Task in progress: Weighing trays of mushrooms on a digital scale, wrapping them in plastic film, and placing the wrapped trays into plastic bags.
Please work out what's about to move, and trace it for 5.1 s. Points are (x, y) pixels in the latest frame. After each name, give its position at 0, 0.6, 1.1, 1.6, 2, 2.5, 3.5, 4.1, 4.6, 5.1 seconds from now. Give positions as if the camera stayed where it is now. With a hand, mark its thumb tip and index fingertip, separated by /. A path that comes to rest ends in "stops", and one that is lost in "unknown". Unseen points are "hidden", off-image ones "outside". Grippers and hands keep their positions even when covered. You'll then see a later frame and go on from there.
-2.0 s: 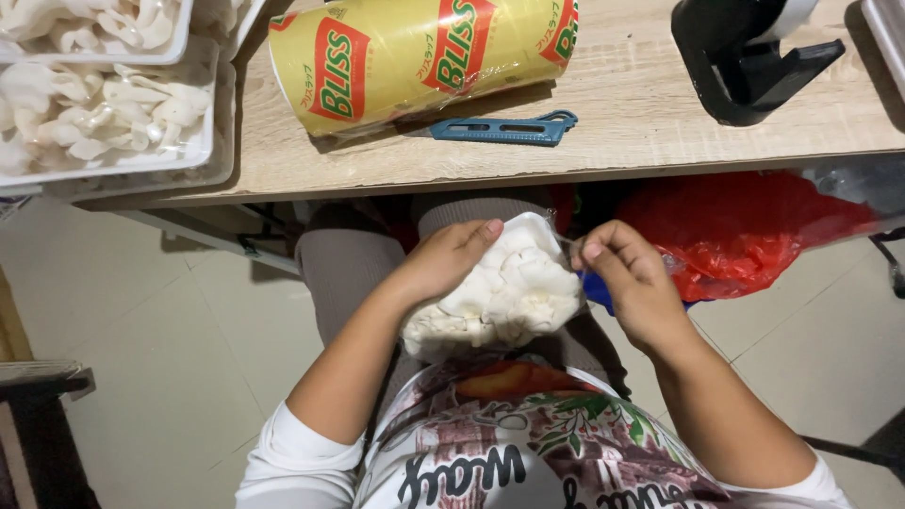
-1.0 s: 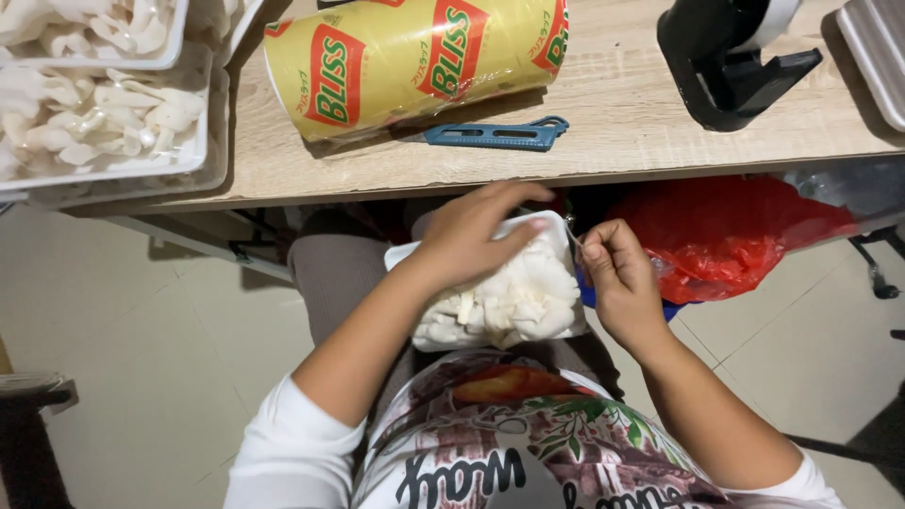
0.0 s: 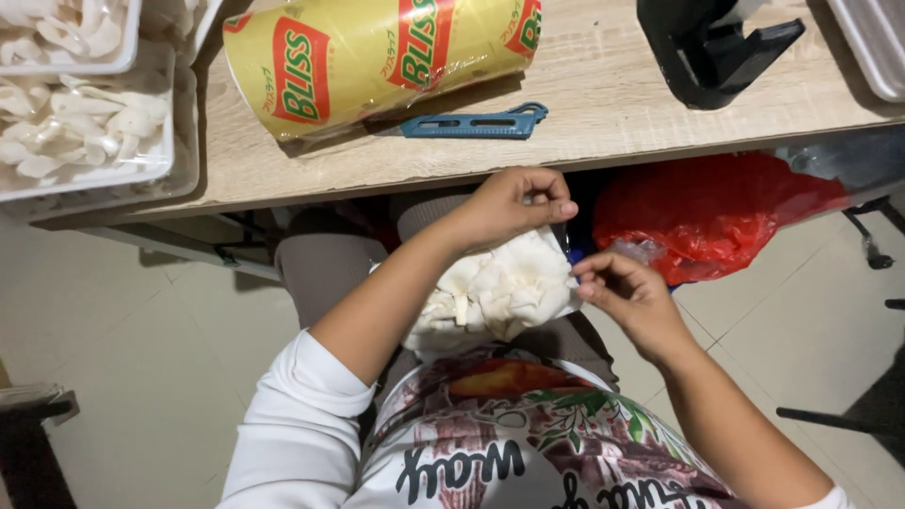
white foam tray of mushrooms wrapped in film: (492, 286) (494, 288) (490, 288) (500, 293) (485, 307) (466, 307) (466, 332) (447, 306) (437, 316) (429, 336)
left hand: (578, 213)/(570, 217) (573, 211)/(562, 214) (562, 203)/(552, 206) (590, 204)/(567, 211) (596, 219)/(596, 197) (554, 183)/(526, 198) (506, 252)/(532, 265) (459, 213)/(487, 226) (452, 222)/(476, 243) (500, 265)/(497, 231)
right hand: (574, 290)/(575, 272) (618, 264)/(612, 274) (586, 231)/(585, 238) (586, 244)/(587, 252) (568, 257)/(567, 266) (578, 239)/(572, 245) (540, 258)/(538, 268) (512, 265)/(485, 252) (511, 272)/(492, 243) (526, 277)/(485, 259)

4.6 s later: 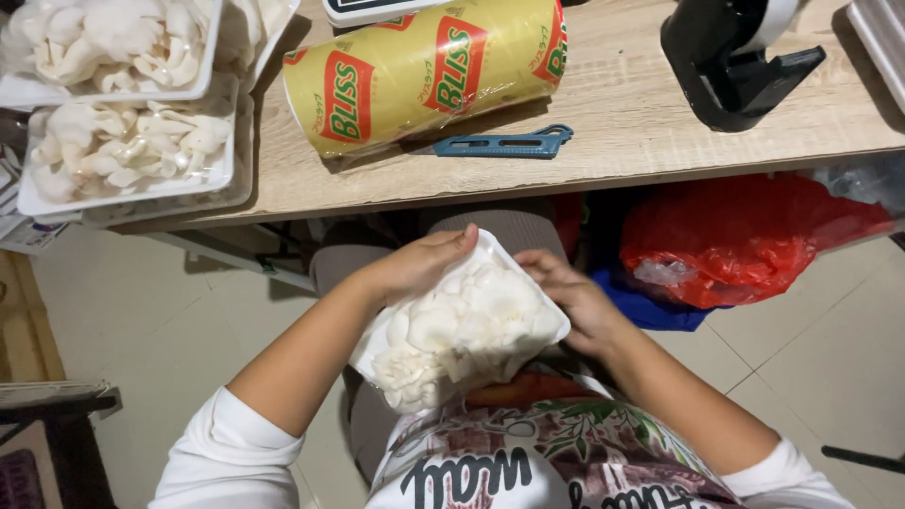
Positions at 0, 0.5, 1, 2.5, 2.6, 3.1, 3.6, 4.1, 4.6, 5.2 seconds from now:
white foam tray of mushrooms wrapped in film: (461, 320) (453, 338) (497, 294) (508, 297) (508, 297) (509, 300) (505, 303) (505, 304) (511, 304) (496, 306)
left hand: (478, 230)/(501, 251) (523, 271)/(521, 240) (400, 214)/(410, 148) (455, 232)/(502, 228) (455, 232)/(503, 227) (485, 254)/(480, 240) (457, 215)/(460, 223) (517, 241)/(511, 239) (506, 230)/(506, 235) (464, 231)/(459, 231)
right hand: (534, 280)/(516, 252) (548, 283)/(509, 267) (602, 266)/(585, 254) (543, 251)/(545, 248) (547, 243)/(548, 248) (560, 228)/(558, 237) (553, 234)/(551, 246) (548, 229)/(540, 242) (564, 224)/(570, 235) (519, 201)/(524, 219)

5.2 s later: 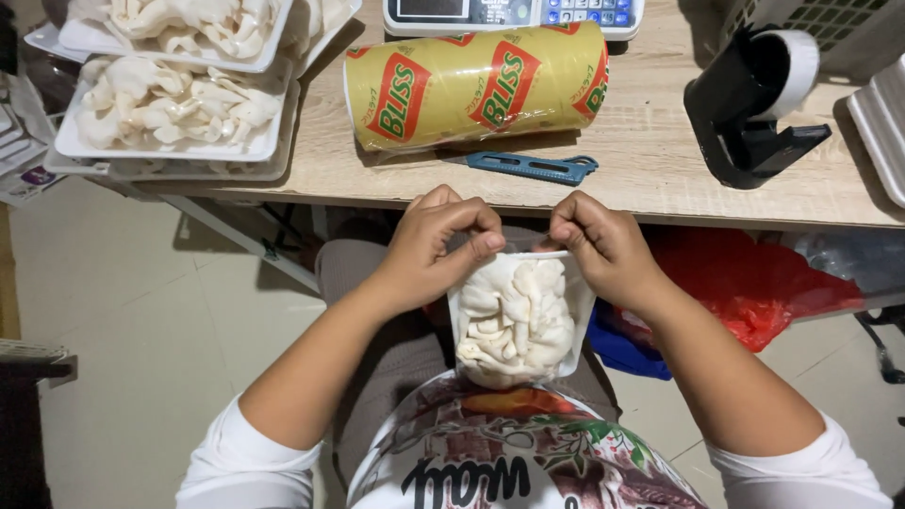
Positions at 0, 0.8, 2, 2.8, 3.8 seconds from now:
white foam tray of mushrooms wrapped in film: (519, 318) (528, 318) (530, 334) stops
blue utility knife: (529, 167) (529, 167) (529, 167) (529, 167) (504, 167)
left hand: (505, 241)/(498, 242) (524, 226)/(519, 237) (520, 257)/(516, 266) (528, 278)/(540, 280) (459, 266)/(505, 264)
right hand: (552, 224)/(553, 241) (574, 228)/(571, 244) (554, 256)/(568, 272) (607, 288)/(556, 281) (553, 212)/(527, 187)

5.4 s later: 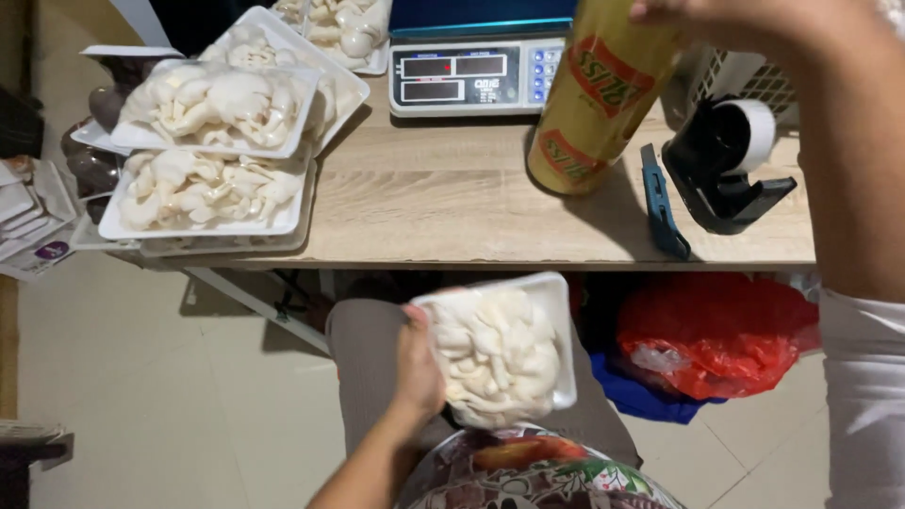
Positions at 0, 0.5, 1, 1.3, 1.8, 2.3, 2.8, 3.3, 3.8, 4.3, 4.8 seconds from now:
white foam tray of mushrooms wrapped in film: (495, 349) (393, 126) (449, 198) (446, 205) stops
yellow Bliss plastic film roll: hidden (612, 88) (601, 109) stops
strip of clear tape: hidden hidden hidden hidden (779, 173) (805, 255) (751, 273) (746, 275) (749, 276) (748, 275) (749, 295)
left hand: (405, 302)/(446, 296) (324, 90)/(358, 75) (546, 236)/(524, 190) (665, 285)/(656, 240) (756, 213)/(733, 202) (754, 211)/(727, 202) (763, 199)/(737, 243) (758, 206)/(750, 226) (753, 205)/(747, 223) (751, 207)/(743, 225) (755, 225)/(747, 219)

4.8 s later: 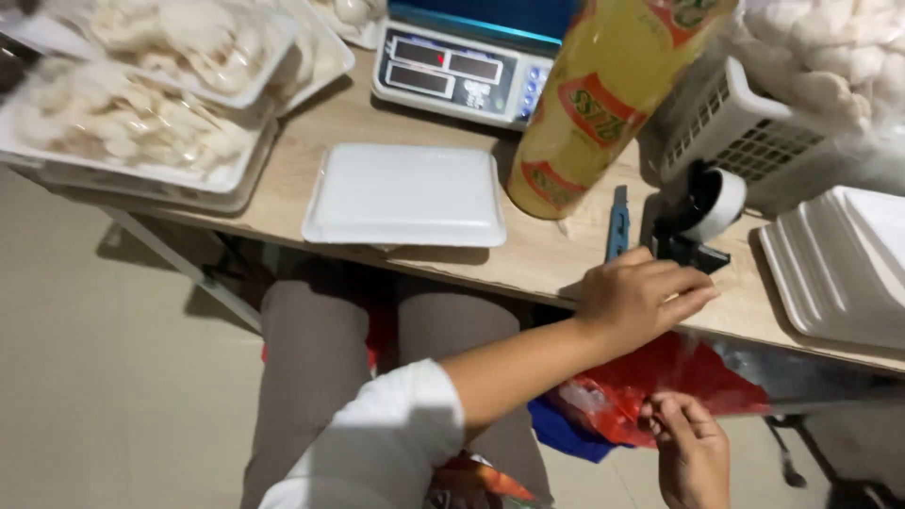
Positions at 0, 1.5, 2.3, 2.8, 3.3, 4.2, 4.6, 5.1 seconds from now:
strip of clear tape: (684, 349) (493, 196) (496, 213) (499, 218) (501, 223) hidden hidden hidden
left hand: (705, 283)/(699, 275) (483, 142)/(475, 149) (511, 157)/(509, 151) (445, 297)/(515, 209) (457, 264)/(505, 220) (453, 266)/(502, 240) (477, 282)/(498, 274) (482, 270)/(501, 251)
right hand: (663, 394)/(653, 393) (527, 270)/(495, 247) (527, 288)/(483, 267) (528, 291)/(479, 274) (534, 309)/(487, 279) (535, 348)/(511, 306) (478, 231)/(484, 183) (514, 217)/(525, 178)

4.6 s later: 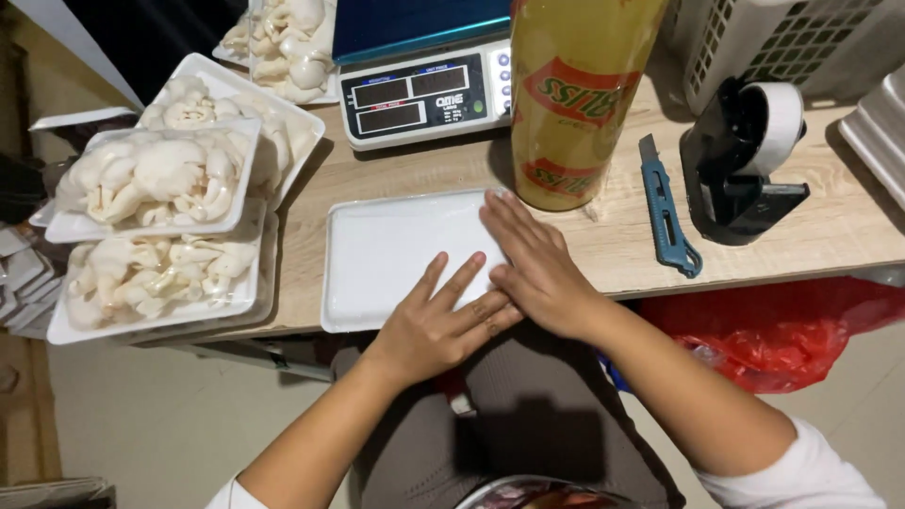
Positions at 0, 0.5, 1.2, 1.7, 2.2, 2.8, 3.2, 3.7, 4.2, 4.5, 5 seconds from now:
white foam tray of mushrooms wrapped in film: (416, 259) (416, 260) (412, 254) (412, 254) (412, 254) (412, 254) (412, 254) (412, 254) (432, 267) (427, 267) (438, 256)
strip of clear tape: hidden hidden (780, 171) (821, 258) (770, 293) (761, 300) (749, 303) (477, 351) (415, 369) (415, 359) (396, 336)
left hand: (511, 321)/(530, 307) (512, 306)/(524, 282) (765, 213)/(743, 198) (756, 216)/(732, 195) (751, 201)/(744, 235) (771, 217)/(764, 225) (762, 230)/(759, 231) (415, 299)/(417, 301) (330, 345)/(336, 347) (322, 342)/(327, 338) (324, 324)/(326, 324)
right hand: (494, 267)/(484, 210) (524, 244)/(524, 195) (783, 169)/(771, 176) (896, 346)/(865, 345) (785, 374)/(758, 374) (767, 370)/(740, 369) (770, 372)/(751, 370) (542, 386)/(532, 394) (496, 393)/(497, 410) (491, 369)/(501, 396) (463, 337)/(479, 373)

